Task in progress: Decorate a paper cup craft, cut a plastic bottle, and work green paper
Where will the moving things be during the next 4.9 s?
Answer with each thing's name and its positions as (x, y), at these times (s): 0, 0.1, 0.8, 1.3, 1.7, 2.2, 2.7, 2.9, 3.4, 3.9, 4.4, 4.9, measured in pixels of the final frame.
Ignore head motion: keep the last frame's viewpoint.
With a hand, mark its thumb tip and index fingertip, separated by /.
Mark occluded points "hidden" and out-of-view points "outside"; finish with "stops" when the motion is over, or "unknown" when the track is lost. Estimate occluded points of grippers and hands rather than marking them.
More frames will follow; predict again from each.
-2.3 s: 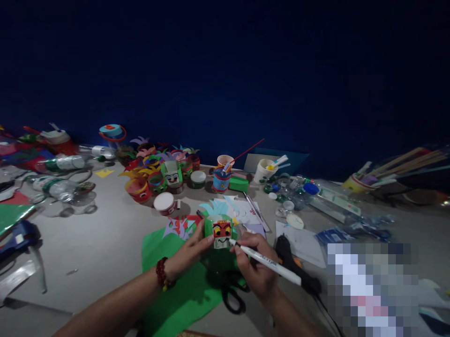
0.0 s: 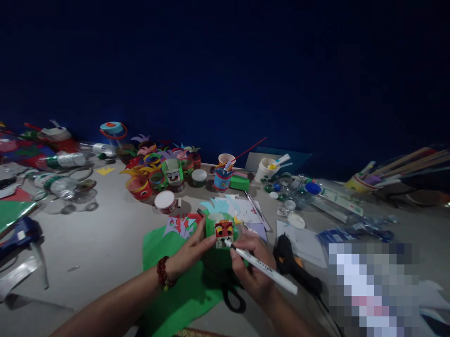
white marker pen: (263, 268) (263, 268) (262, 267) (262, 268) (265, 269) (278, 267) (268, 270) stops
right hand: (235, 252)/(234, 251) (235, 252)/(234, 250) (236, 251)/(235, 251) (236, 251)/(235, 251) (236, 252)/(236, 251) (248, 251)/(248, 251) (239, 254)/(238, 253) stops

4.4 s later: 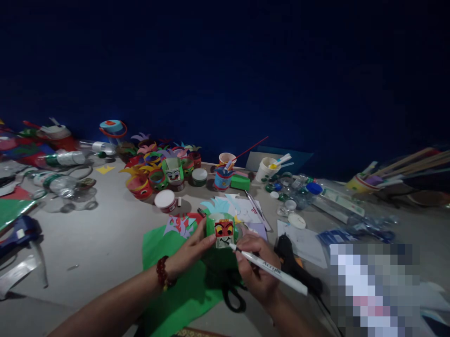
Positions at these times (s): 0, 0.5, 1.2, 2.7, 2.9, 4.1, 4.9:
white marker pen: (269, 270) (270, 269) (270, 267) (277, 259) (261, 252) (254, 239) (251, 245)
right hand: (239, 254)/(239, 252) (238, 253)/(239, 251) (239, 251)/(241, 251) (254, 236)/(250, 230) (246, 231)/(245, 219) (235, 234)/(241, 213) (233, 235)/(237, 216)

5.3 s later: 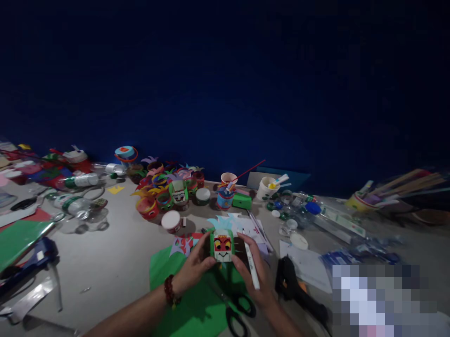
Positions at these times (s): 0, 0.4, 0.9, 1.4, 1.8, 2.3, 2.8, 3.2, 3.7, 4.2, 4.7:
left hand: (211, 258)/(212, 232) (214, 259)/(214, 232) (215, 261)/(213, 232) (217, 262)/(213, 233) (219, 266)/(214, 234) (220, 269)/(214, 236) (220, 270)/(214, 236) (221, 273)/(217, 238) (218, 265)/(213, 233) stops
right hand: (235, 256)/(238, 238) (234, 256)/(238, 238) (235, 258)/(238, 238) (235, 258)/(239, 238) (239, 257)/(243, 235) (237, 258)/(243, 235) (237, 258)/(243, 235) (244, 255)/(246, 235) (239, 257)/(241, 235) (237, 260)/(241, 235) (234, 260)/(240, 234)

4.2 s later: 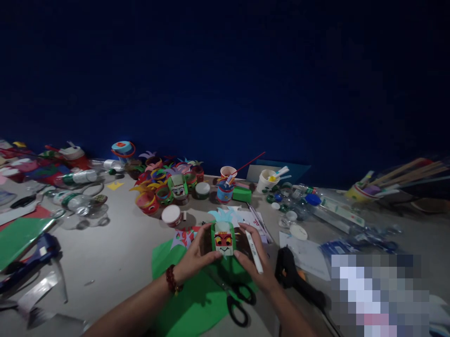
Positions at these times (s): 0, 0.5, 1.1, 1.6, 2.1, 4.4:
green cup craft with red mask face: (224, 239) (224, 239) (220, 237) (228, 258) (231, 263) (227, 247)
white marker pen: (254, 252) (253, 251) (264, 255) (264, 246) (262, 250) (257, 246)
left hand: (218, 254)/(215, 225) (220, 256)/(216, 224) (218, 252)/(211, 220) (223, 275)/(225, 240) (223, 278)/(228, 245) (224, 265)/(221, 231)
right hand: (238, 250)/(242, 227) (235, 250)/(241, 226) (248, 238)/(249, 226) (242, 239)/(248, 224) stops

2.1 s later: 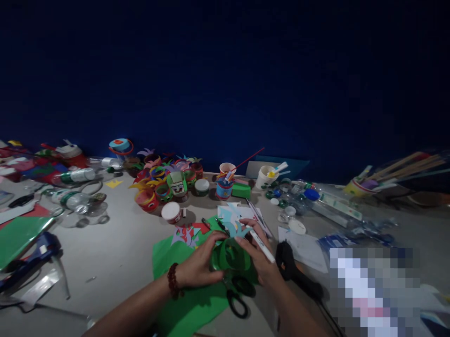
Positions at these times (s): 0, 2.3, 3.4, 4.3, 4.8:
green cup craft with red mask face: (231, 257) (227, 242) (221, 240) (218, 249) (218, 251)
white marker pen: (262, 244) (256, 241) (252, 245) (256, 249) (252, 250)
left hand: (224, 273)/(228, 240) (224, 260)/(221, 227) (218, 247)/(211, 219) (210, 247)/(217, 216) (209, 251)/(217, 219)
right hand: (238, 237)/(242, 224) (239, 236)/(241, 222) (232, 247)/(240, 221) (238, 247)/(241, 221) (233, 252)/(237, 222)

